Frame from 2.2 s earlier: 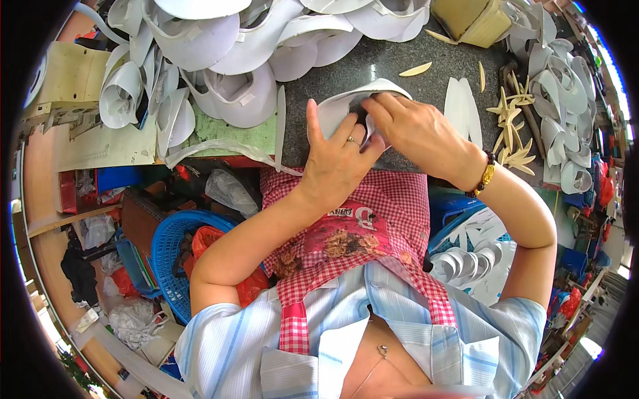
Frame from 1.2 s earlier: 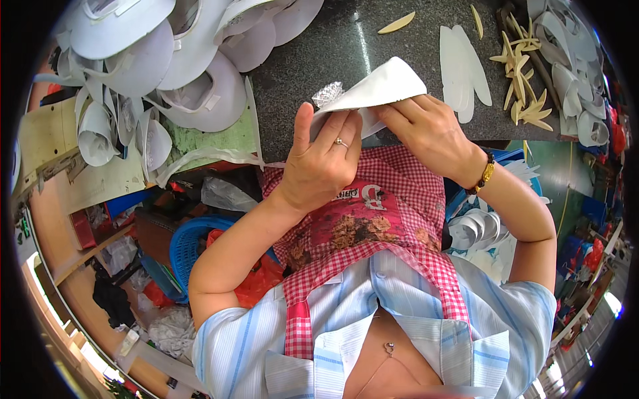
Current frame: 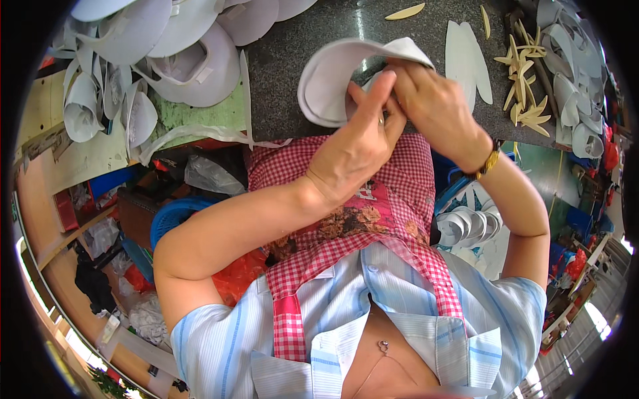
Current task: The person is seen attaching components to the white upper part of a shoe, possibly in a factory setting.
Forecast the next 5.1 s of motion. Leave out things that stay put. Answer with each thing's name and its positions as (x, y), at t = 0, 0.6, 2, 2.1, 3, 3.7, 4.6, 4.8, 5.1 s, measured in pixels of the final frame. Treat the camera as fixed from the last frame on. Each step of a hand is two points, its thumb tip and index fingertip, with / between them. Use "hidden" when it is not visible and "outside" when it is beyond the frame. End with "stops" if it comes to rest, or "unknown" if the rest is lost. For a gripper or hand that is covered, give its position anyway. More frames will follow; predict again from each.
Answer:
white shoe upper with silver bow: (349, 75) (359, 75) (353, 56) (356, 58) (361, 73) (365, 78) (387, 68) (371, 62) (381, 65)
left hand: (367, 115)/(376, 96) (368, 121)/(376, 95) (369, 105)/(368, 94) (369, 108)/(372, 96) (355, 123)/(363, 94) (356, 132)/(354, 119) (378, 129)/(388, 97) (382, 120)/(379, 99) (388, 113)/(388, 101)
right hand: (393, 96)/(393, 72) (416, 98)/(405, 79) (401, 94)/(392, 74) (405, 102)/(394, 78) (401, 113)/(389, 87) (407, 108)/(389, 85) (427, 115)/(414, 83) (411, 113)/(408, 96) (423, 114)/(415, 93)

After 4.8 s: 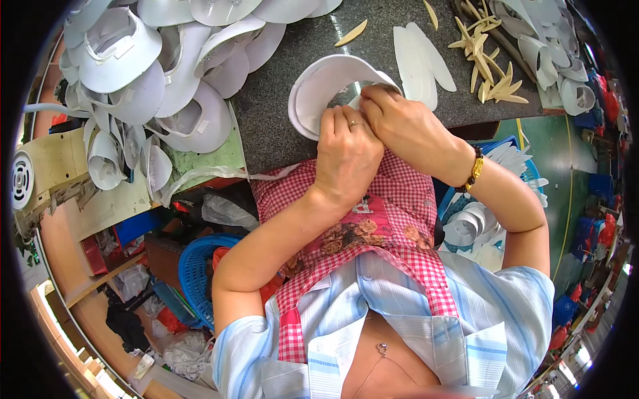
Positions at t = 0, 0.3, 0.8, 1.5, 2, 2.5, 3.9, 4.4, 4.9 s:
white shoe upper with silver bow: (334, 88) (343, 88) (354, 92) (298, 81) (305, 95) (329, 111) outside outside outside
white shoe upper: hidden hidden hidden outside outside outside outside (253, 0) outside
left hand: (357, 137)/(351, 119) (359, 129)/(357, 119) (356, 141)/(359, 117) (275, 86)/(300, 77) (292, 119)/(300, 98) (299, 114)/(315, 110) outside outside outside
right hand: (379, 124)/(372, 109) (388, 122)/(376, 105) (396, 135)/(380, 120) (333, 140)/(346, 122) (363, 165)/(363, 147) (364, 180)/(370, 164) (393, 79)/(384, 67) outside outside

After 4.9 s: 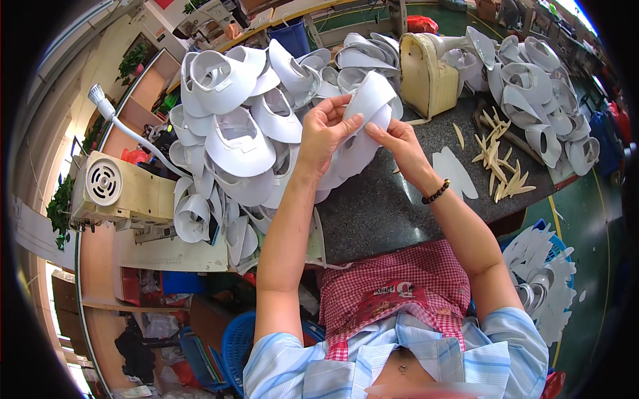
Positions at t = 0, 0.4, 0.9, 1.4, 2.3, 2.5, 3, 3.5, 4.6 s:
white shoe upper with silver bow: (366, 108) (357, 106) (309, 97) (349, 119) stops
white shoe upper: (359, 142) (393, 153) (445, 179) (410, 222) (361, 208) (382, 205) stops
stack of flat white stiffener pieces: hidden hidden hidden hidden (560, 296) (560, 296) (541, 340) (538, 340) (555, 326)
left hand: (362, 118)/(352, 98) (334, 109)/(334, 89) (328, 110)/(328, 94) (393, 228)/(389, 204) (342, 208)/(331, 199) (344, 208)/(335, 197) (463, 277)/(473, 262) (466, 274)/(465, 260) (468, 282)/(471, 275)
right hand: (368, 128)/(361, 128) (423, 144)/(406, 146) (481, 165)/(459, 130) (433, 201)/(421, 205) (520, 272)/(518, 272) (498, 295)/(496, 295) (531, 360)/(536, 355) (526, 361)/(527, 361) (505, 341)/(504, 341)

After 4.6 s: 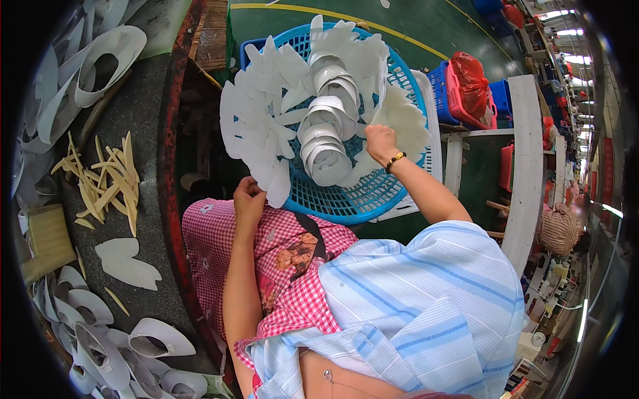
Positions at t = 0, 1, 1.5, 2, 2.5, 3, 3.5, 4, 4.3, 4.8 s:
stack of flat white stiffener pieces: (397, 112) (389, 158) (282, 154) (171, 47) (114, 116) (113, 150) (123, 135) (120, 149) stops
pile of yellow foam strips: (103, 183) (103, 183) (103, 183) (108, 165) (74, 205) (71, 217) stops
flat white toe stiffener: hidden hidden hidden hidden hidden hidden hidden (119, 317) (176, 337) (185, 330)
left hand: (267, 188)/(261, 178) (262, 186)/(258, 175) (268, 174)/(261, 161) (108, 192)/(100, 166) (56, 237)/(50, 222) (156, 157)/(140, 147) (151, 118)/(146, 120) (131, 345)/(129, 333) (179, 349)/(188, 350) (184, 339)/(191, 341)
right hand: (373, 137)/(372, 137) (401, 143)/(388, 130) (379, 116)/(320, 72) (290, 1)/(235, 0) (191, 51)/(149, 28) (183, 133)/(159, 107) (188, 126)/(155, 92) (124, 310)/(130, 301) (172, 330)/(174, 318) (178, 319)/(180, 309)

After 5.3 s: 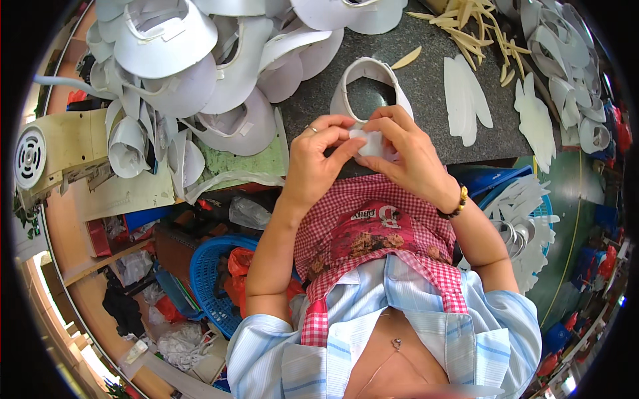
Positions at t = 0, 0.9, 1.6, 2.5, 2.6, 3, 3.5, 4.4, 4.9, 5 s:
flat white toe stiffener: (367, 144) (373, 138) (382, 144) (382, 142) (382, 142) (383, 143) (382, 142) (381, 142) (379, 141) (370, 139)
left hand: (359, 142)/(355, 137) (309, 155)/(303, 153) (359, 150)/(356, 142) (354, 148)/(354, 145) (355, 147)/(356, 143) (348, 147)/(345, 142) (356, 150)/(355, 146) (353, 146)/(353, 139) (324, 168)/(320, 159) (313, 189)/(310, 185)
right hand: (369, 161)/(372, 128) (369, 139)/(372, 126) (389, 149)/(389, 139) (390, 146)/(388, 135) (391, 147)/(388, 136) (391, 147)/(388, 136) (389, 146)/(387, 133) (389, 146)/(386, 133) (385, 148)/(381, 130) (375, 147)/(372, 123)

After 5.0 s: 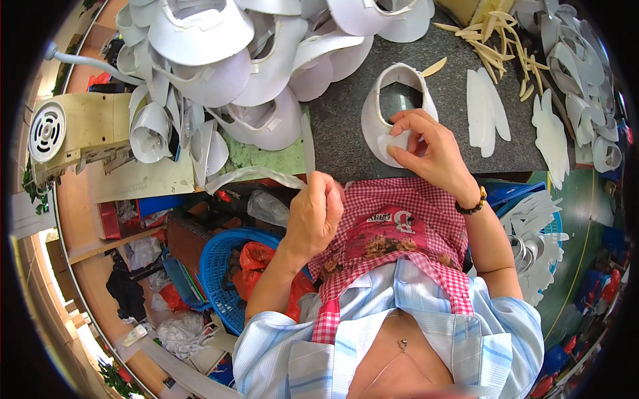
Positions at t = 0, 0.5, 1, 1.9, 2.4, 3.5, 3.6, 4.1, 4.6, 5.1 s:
white shoe upper: (397, 114) (399, 122) (404, 125) (413, 122) (395, 163) (416, 161) (427, 170) (421, 213) (409, 111) (398, 97)
long narrow white strip: (309, 143) (309, 143) (309, 143) (309, 143) (309, 143) (309, 143) (309, 143) (306, 121) (472, 94) (456, 101)
left hand: (336, 190)/(333, 185) (316, 172)/(307, 160) (368, 142)/(351, 106) (404, 162)/(394, 139) (384, 185)/(391, 140) (412, 214)/(421, 164) (423, 221)/(433, 171) (419, 242)/(428, 193) (421, 137)/(421, 107) (427, 135)/(429, 101)
right hand: (398, 154)/(397, 130) (416, 120)/(412, 109) (421, 163)/(420, 142) (417, 158)/(403, 144) (429, 161)/(419, 155) (431, 160)/(429, 146) (439, 139)/(442, 131) (327, 111)/(326, 103) (495, 116)/(483, 101) (460, 135)/(458, 134)

